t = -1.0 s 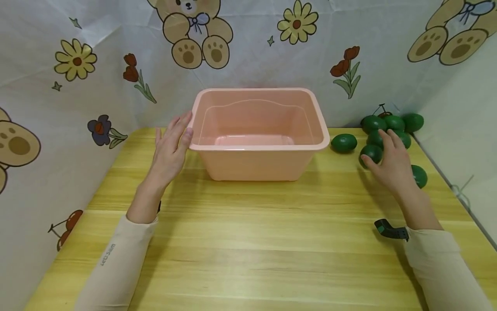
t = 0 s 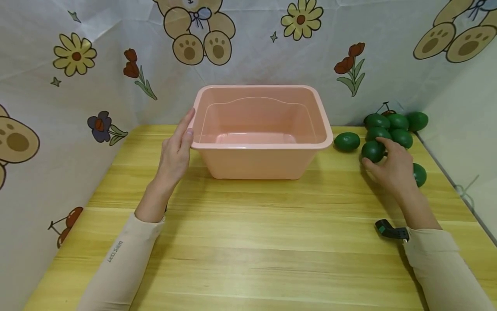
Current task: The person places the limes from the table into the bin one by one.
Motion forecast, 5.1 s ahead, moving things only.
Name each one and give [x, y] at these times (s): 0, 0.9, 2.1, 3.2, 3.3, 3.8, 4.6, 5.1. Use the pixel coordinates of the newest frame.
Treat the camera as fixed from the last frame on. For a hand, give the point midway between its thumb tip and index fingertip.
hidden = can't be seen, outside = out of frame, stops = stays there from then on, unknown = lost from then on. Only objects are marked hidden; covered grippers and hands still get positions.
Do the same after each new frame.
green lime: [373, 151] [361, 111] [313, 126] [263, 138] stops
right hand: [377, 147] [367, 107] [312, 124] [329, 113] [337, 110] [351, 116] [352, 135] [351, 138]

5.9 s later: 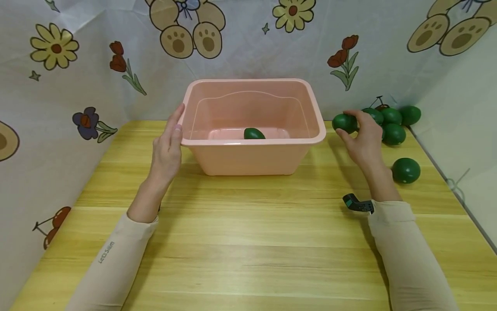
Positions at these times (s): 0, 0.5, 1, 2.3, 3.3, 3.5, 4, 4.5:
green lime: [345, 124] [344, 108] [331, 94] hidden hidden hidden hidden hidden
right hand: [346, 119] [347, 103] [333, 89] [294, 117] [375, 121] [397, 124] [426, 136] [414, 155]

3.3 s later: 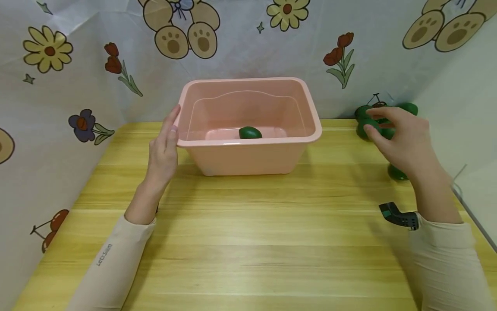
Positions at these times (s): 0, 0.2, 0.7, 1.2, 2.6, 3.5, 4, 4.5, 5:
green lime: [398, 171] [398, 171] [398, 171] [398, 171] [398, 153] [362, 119] [353, 105] [334, 96] [285, 94]
right hand: [371, 118] [393, 122] [422, 133] [411, 152] [397, 149] [360, 113] [352, 99] [331, 90] [281, 90]

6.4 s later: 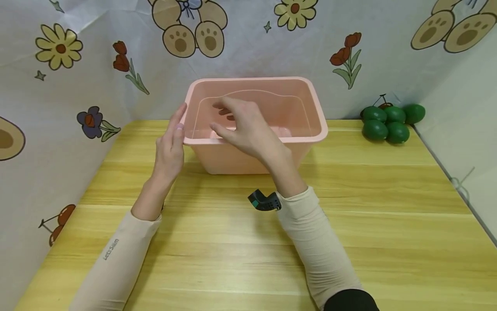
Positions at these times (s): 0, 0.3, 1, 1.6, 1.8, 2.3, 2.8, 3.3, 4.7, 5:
green lime: [398, 133] [398, 133] [398, 133] [398, 133] [398, 133] [398, 133] [398, 133] [398, 132] [366, 97] [358, 95]
right hand: [213, 115] [223, 112] [297, 92] [339, 89] [370, 86] [411, 99] [410, 119] [406, 126] [372, 91] [364, 88]

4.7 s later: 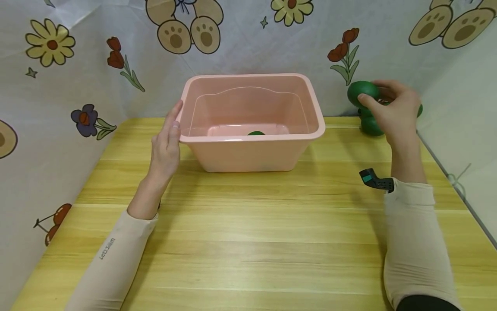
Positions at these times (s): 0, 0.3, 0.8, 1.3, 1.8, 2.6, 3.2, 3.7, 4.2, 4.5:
green lime: [363, 93] [355, 92] [336, 87] [310, 97] [285, 119] hidden hidden hidden hidden hidden
right hand: [370, 88] [362, 85] [343, 82] [316, 94] [288, 119] [312, 101] [354, 84] [371, 89] [382, 101] [383, 111]

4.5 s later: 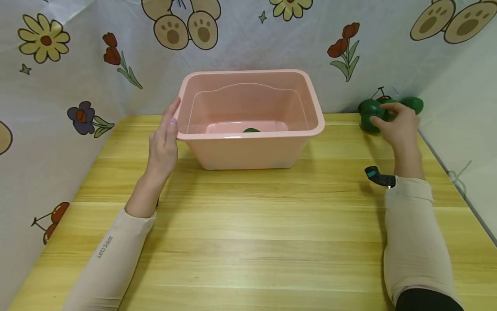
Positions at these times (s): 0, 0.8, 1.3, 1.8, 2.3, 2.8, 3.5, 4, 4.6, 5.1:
green lime: [371, 123] [375, 122] [372, 107] [359, 96] [346, 90] [328, 85] [289, 115] [275, 129] stops
right hand: [383, 108] [381, 116] [380, 101] [365, 90] [351, 84] [332, 82] [292, 115] [298, 111] [336, 81] [371, 87]

